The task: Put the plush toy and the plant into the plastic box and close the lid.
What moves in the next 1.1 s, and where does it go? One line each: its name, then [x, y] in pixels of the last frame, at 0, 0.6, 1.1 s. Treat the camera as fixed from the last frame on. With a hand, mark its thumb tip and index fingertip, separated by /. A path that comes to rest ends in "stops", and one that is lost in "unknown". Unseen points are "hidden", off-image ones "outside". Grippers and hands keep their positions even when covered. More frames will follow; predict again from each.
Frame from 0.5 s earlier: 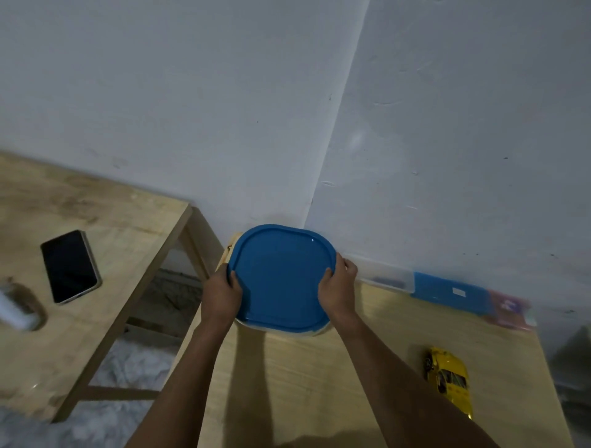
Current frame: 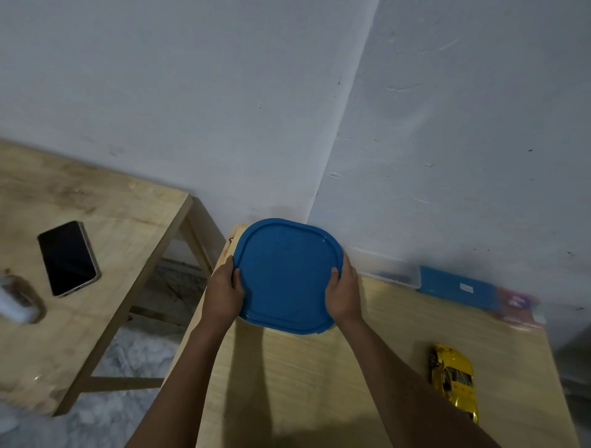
left hand: [237, 268]/[239, 260] [241, 269]/[234, 240] [254, 268]/[243, 239]

